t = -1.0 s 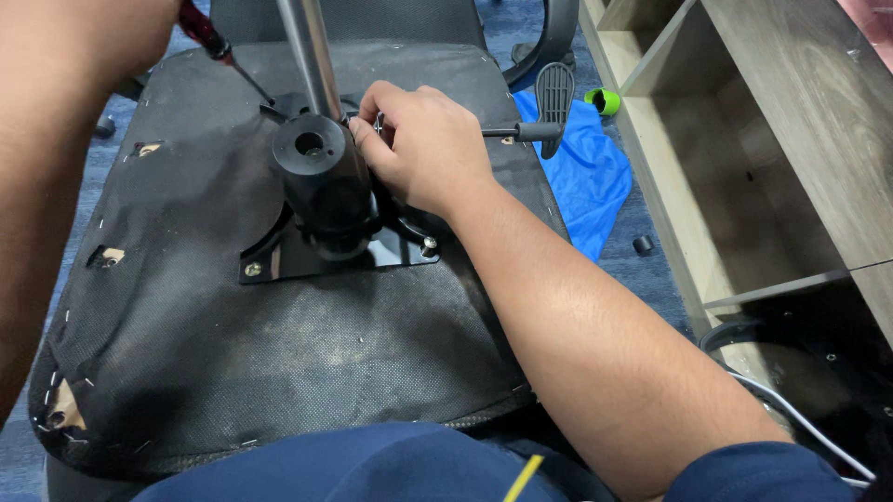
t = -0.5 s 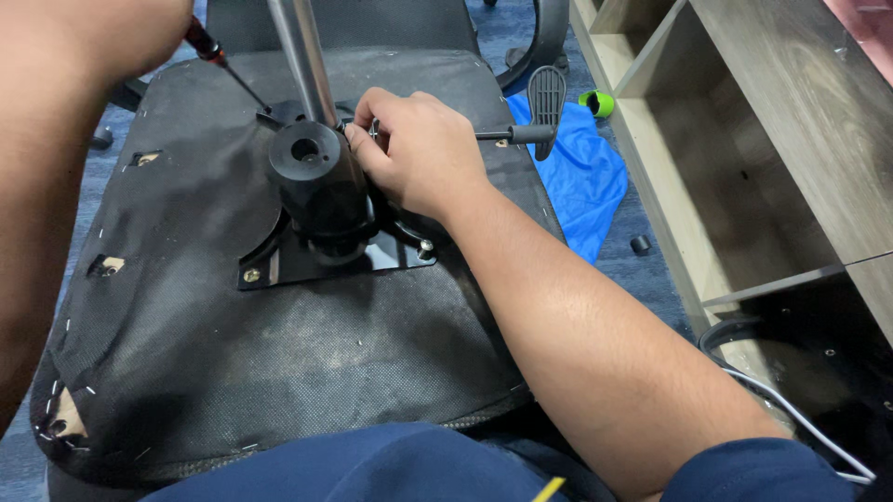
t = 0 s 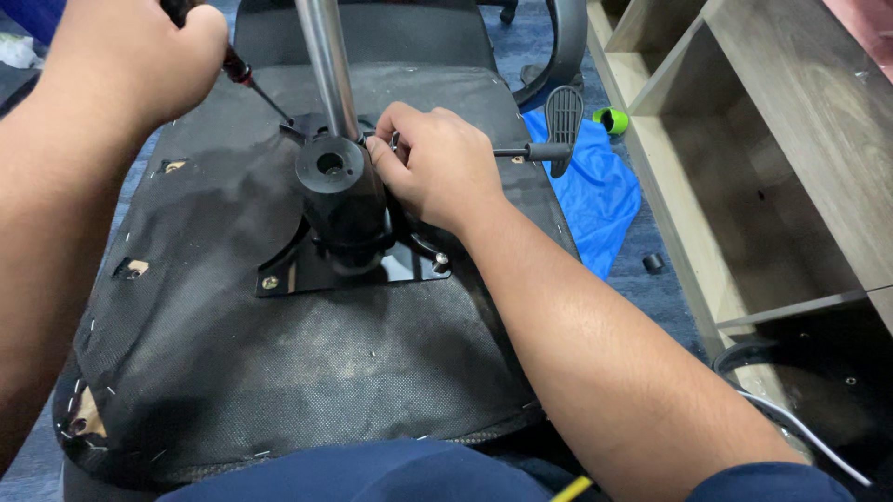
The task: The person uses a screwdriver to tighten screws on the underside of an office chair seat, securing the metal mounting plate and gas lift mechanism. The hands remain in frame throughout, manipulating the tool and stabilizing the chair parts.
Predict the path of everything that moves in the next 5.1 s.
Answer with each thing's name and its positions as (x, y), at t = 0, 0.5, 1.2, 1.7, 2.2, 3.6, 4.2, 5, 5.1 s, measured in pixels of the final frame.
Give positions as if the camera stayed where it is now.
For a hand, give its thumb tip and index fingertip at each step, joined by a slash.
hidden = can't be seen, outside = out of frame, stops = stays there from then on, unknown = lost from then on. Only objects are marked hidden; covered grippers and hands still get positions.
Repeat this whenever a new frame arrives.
red and black screwdriver: (240, 72) (255, 77) (392, 73) (500, 69) (468, 80) (464, 84) (455, 74) (474, 76) (488, 73)
left hand: (199, 12)/(185, 16) (246, 46)/(225, 26) (341, 145)/(376, 109) (418, 158)/(395, 105) (398, 185)/(385, 170) (289, 137)/(287, 103) (320, 154)/(318, 133) (294, 143)/(300, 127) (276, 135)/(291, 120)
right hand: (369, 144)/(389, 145) (374, 140)/(389, 127) (348, 142)/(360, 58) (537, 35)/(519, 53) (441, 77)/(461, 58) (487, 53)/(500, 55) (490, 46)/(497, 50) (550, 40)/(523, 55) (574, 38)/(535, 61)

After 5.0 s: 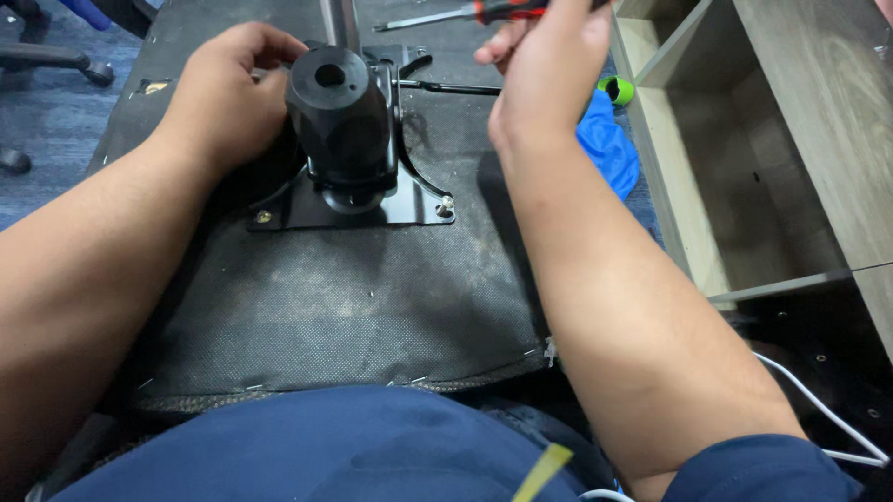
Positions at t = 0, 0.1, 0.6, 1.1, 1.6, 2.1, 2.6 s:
red and black screwdriver: (491, 10) (506, 8) (503, 13) (479, 16) outside outside outside
left hand: (288, 74)/(296, 56) (269, 62)/(285, 47) (285, 67)/(313, 41) (369, 111)/(358, 51) (367, 104)/(351, 53) (375, 102)/(331, 23) (373, 119)/(332, 26)
right hand: outside outside outside/(561, 3) outside/(542, 9) outside outside outside

